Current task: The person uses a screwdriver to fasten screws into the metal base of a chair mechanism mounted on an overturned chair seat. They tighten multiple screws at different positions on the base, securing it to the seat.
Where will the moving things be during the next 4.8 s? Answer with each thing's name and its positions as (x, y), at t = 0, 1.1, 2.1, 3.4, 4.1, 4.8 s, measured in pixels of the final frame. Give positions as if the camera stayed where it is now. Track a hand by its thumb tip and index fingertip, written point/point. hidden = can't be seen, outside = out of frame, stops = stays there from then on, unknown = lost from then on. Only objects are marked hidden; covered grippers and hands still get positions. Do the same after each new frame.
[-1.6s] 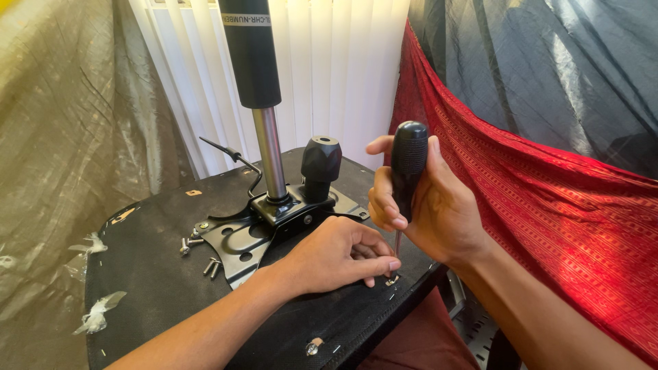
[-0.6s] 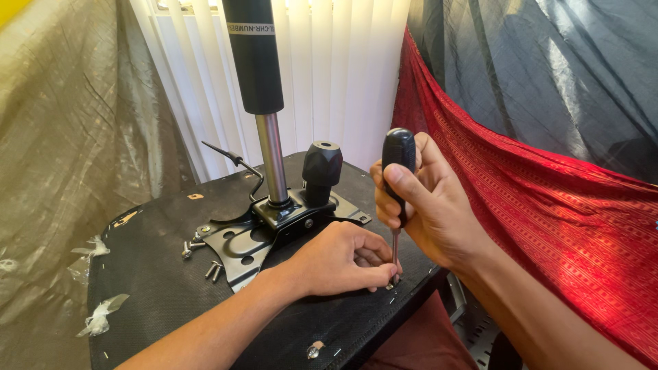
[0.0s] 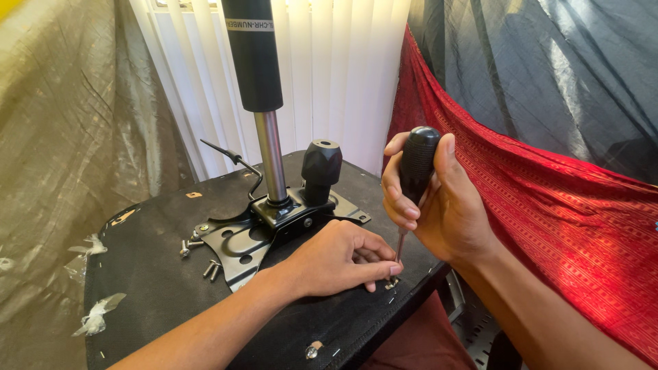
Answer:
black-handled screwdriver: (413, 187) (400, 190) (402, 192) (419, 186) stops
right hand: (456, 133)/(392, 152) (435, 137)/(370, 161) (421, 139)/(388, 157) (465, 118)/(408, 136) (461, 125)/(405, 136) (455, 127)/(397, 136)

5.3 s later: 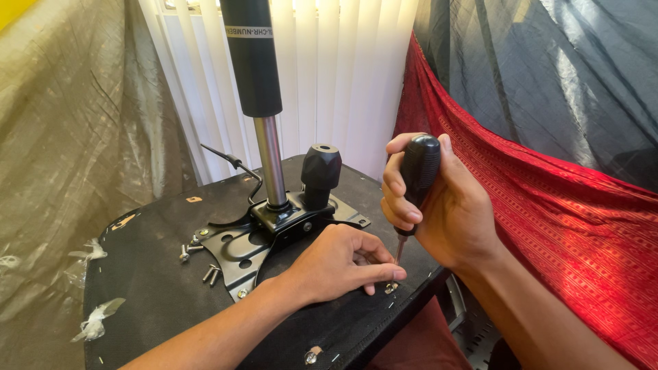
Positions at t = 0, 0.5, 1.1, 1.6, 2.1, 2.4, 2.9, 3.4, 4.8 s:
left hand: (401, 275)/(393, 273) (398, 275)/(392, 275) (393, 275)/(398, 275) (398, 276)/(398, 272) (397, 269)/(405, 269) (404, 276)/(398, 266) (398, 268)/(407, 265) (401, 268)/(398, 268) (395, 271)/(394, 269)
right hand: (450, 132)/(393, 147) (440, 144)/(390, 165) (447, 136)/(392, 162) (405, 157)/(400, 156) (405, 161)/(422, 160) (449, 146)/(393, 158) (409, 146)/(395, 182) (397, 161)/(411, 163) (391, 156)/(403, 155)

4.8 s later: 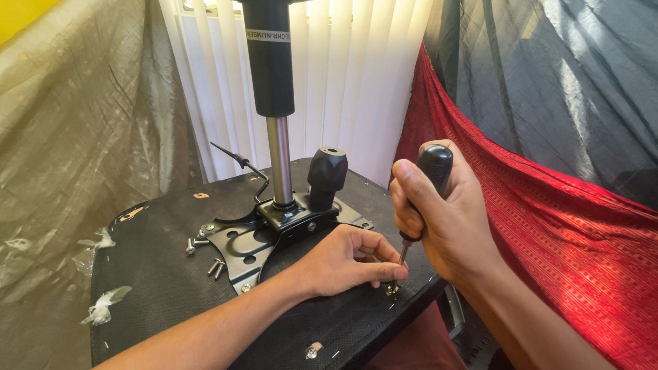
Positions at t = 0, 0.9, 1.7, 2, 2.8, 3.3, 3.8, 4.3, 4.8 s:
black-handled screwdriver: (422, 202) (422, 202) (413, 206) (425, 199) (397, 195) (407, 202) (422, 232) (416, 237) (414, 232)
black chair seat with metal mechanism and gas lift: (270, 257) (270, 257) (270, 257) (270, 257) (292, 255) (296, 256) (287, 264) (280, 259) (281, 257)
silver screw: (394, 287) (396, 291) (397, 290) (329, 345) stops
left hand: (401, 273)/(399, 272) (406, 280)/(398, 272) (400, 271)/(410, 277) (385, 256)/(408, 259) (174, 233)/(126, 220) (183, 215)/(152, 203) (186, 205)/(166, 187) (184, 195)/(150, 167) (206, 215)/(187, 216)
right hand: (404, 160)/(416, 160) (463, 147)/(395, 162) (433, 157)/(403, 170) (425, 143)/(419, 163) (374, 201)/(403, 203) (381, 209)/(405, 210) (385, 234)/(417, 239) (385, 241)/(414, 233) (383, 237)/(412, 232)

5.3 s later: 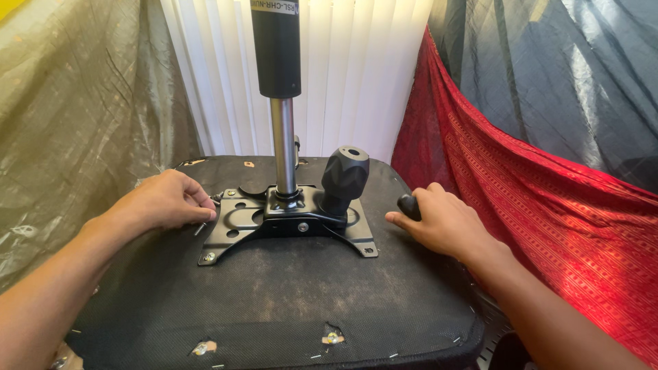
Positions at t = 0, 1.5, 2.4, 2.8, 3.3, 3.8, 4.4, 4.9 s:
black-handled screwdriver: (417, 212) (408, 232) (403, 237) (403, 242) (401, 246) (398, 236) (405, 215) (401, 166)
silver screw: (213, 215) (377, 235) (374, 244) stops
left hand: (213, 215)/(205, 214) (369, 229)/(369, 205) (352, 241)/(355, 236) (349, 241)/(355, 241) (349, 240)/(353, 241) (349, 240)/(354, 241) (354, 240)/(361, 235) (384, 220)/(391, 223)
right hand: (386, 216)/(416, 209) (380, 241)/(375, 228) (378, 248)/(372, 234) (381, 254)/(371, 236) (381, 260)/(370, 244) (370, 253)/(367, 239) (370, 223)/(379, 213) (405, 108)/(383, 121)

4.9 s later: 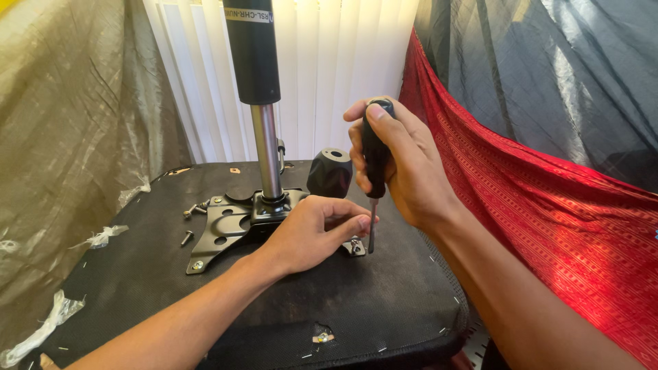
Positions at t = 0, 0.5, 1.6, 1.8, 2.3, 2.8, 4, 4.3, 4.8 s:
left hand: (366, 221)/(374, 223) (359, 222)/(367, 223) (356, 221)/(366, 228) (355, 222)/(365, 228) (355, 224)/(364, 230) (354, 229)/(365, 231) stops
right hand: (377, 111)/(357, 123) (381, 114)/(377, 118) (355, 120)/(380, 119) (408, 93)/(351, 118) (352, 124)/(373, 133) (396, 98)/(355, 129) (372, 110)/(363, 134) (365, 113)/(377, 135) (388, 102)/(378, 133)

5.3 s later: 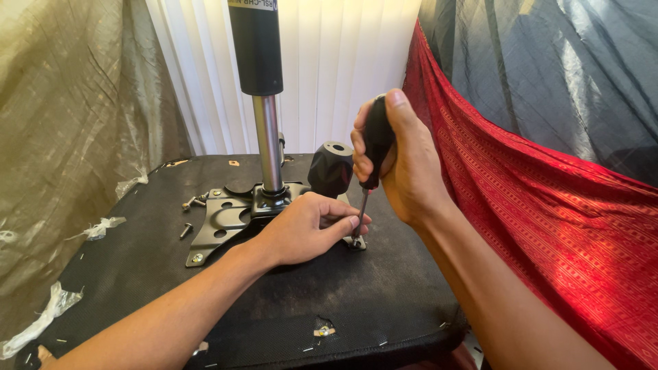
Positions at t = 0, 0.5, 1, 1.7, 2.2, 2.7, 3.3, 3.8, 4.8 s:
black-handled screwdriver: (374, 160) (388, 163) (382, 162) (376, 163) (378, 156) (384, 161) (376, 163) (367, 158) (368, 159)
left hand: (354, 225)/(367, 222) (346, 213)/(362, 208) (344, 210)/(356, 196) (286, 142)/(247, 123) (274, 142)/(284, 142) (270, 141)/(284, 143) (272, 143)/(286, 144) stops
right hand: (399, 91)/(362, 124) (379, 99)/(380, 134) (380, 105)/(372, 137) (357, 117)/(383, 123) (412, 90)/(369, 116) (378, 97)/(378, 122) (355, 111)/(380, 123) (370, 98)/(355, 118) (349, 107)/(373, 122)

